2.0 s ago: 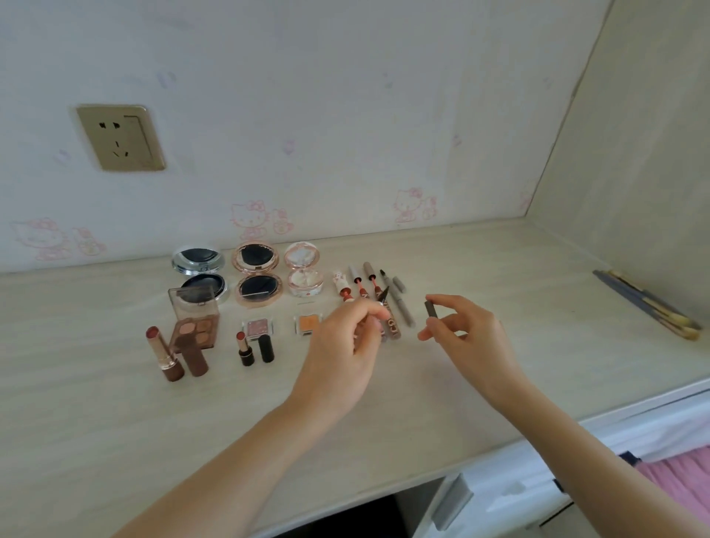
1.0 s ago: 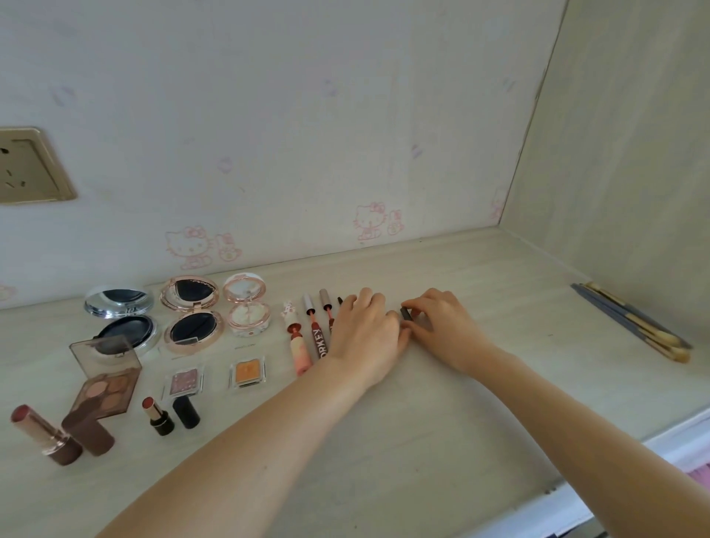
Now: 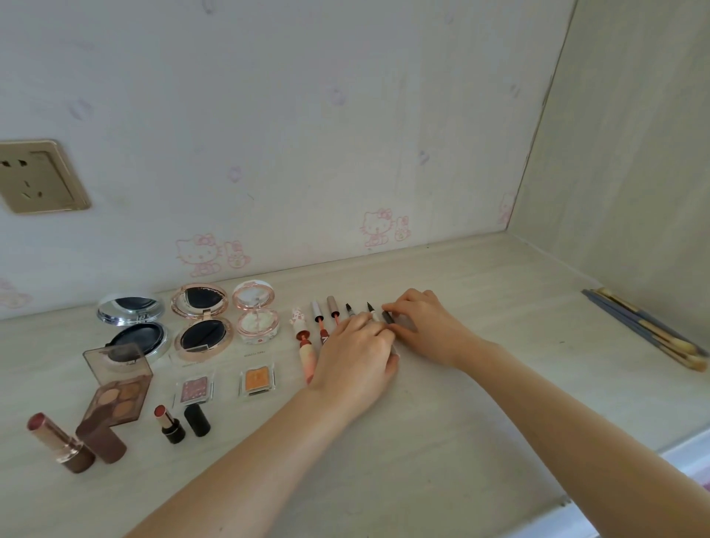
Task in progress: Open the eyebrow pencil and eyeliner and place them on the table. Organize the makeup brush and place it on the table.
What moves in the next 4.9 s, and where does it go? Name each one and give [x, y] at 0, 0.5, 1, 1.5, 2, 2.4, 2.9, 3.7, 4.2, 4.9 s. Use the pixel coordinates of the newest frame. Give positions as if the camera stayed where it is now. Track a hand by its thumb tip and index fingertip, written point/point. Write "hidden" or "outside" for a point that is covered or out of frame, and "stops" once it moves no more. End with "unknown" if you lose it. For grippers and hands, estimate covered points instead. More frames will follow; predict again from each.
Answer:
white eyeliner pen: [375, 314] [375, 315] [382, 327] stops
bunch of gray and gold makeup brushes: [645, 331] [645, 331] [645, 331] [645, 331] [665, 335] [660, 339] [619, 336] [611, 322] [596, 323] [566, 299]
pair of gray and gold makeup brushes: [653, 323] [653, 323] [653, 323] [653, 323] [655, 320] [654, 318] [651, 325] [645, 305] [653, 309] [660, 312]
left hand: [398, 345]/[394, 337] [398, 347]/[398, 335] [464, 349]/[470, 340] [569, 348]/[566, 349] [629, 331]/[647, 314] [645, 340]/[651, 320] [599, 326]/[603, 329] [583, 315]/[596, 322] [574, 308]/[614, 303] [559, 299]/[548, 302]
right hand: [388, 321]/[381, 306] [405, 320]/[399, 301] [516, 343]/[503, 321] [645, 355]/[630, 334] [672, 312]/[658, 301] [679, 323]/[664, 316] [666, 331]/[658, 326] [631, 302]/[652, 316] [655, 315]/[661, 316] [644, 316]/[658, 318]

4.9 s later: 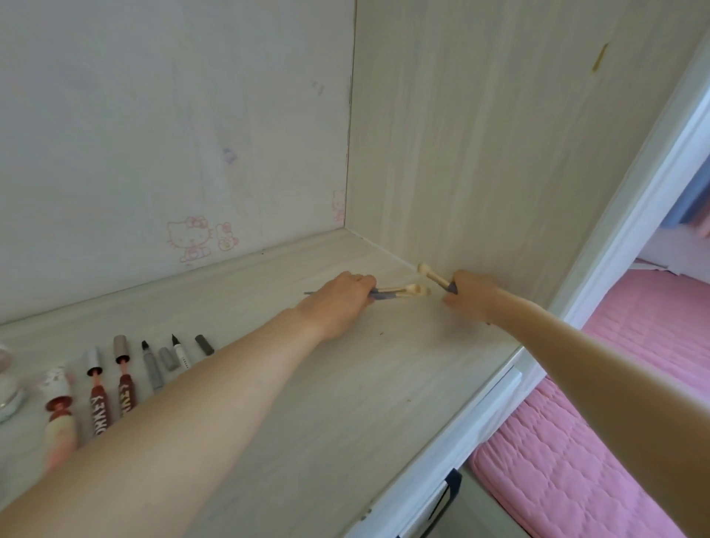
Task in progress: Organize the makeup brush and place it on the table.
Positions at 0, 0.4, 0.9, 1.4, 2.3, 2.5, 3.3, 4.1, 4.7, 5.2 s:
bunch of gray and gold makeup brushes: [375, 294] [296, 287] [55, 536] outside outside outside outside outside outside outside
pair of gray and gold makeup brushes: [454, 289] [424, 283] [293, 380] outside [55, 523] [84, 516] outside outside outside outside
left hand: [374, 293]/[368, 297] [311, 281]/[303, 301] [139, 472]/[166, 490] outside outside outside outside outside outside outside
right hand: [444, 294]/[454, 294] [416, 283]/[421, 294] [292, 375]/[275, 388] outside [65, 506]/[35, 533] [78, 506]/[83, 516] outside outside outside outside

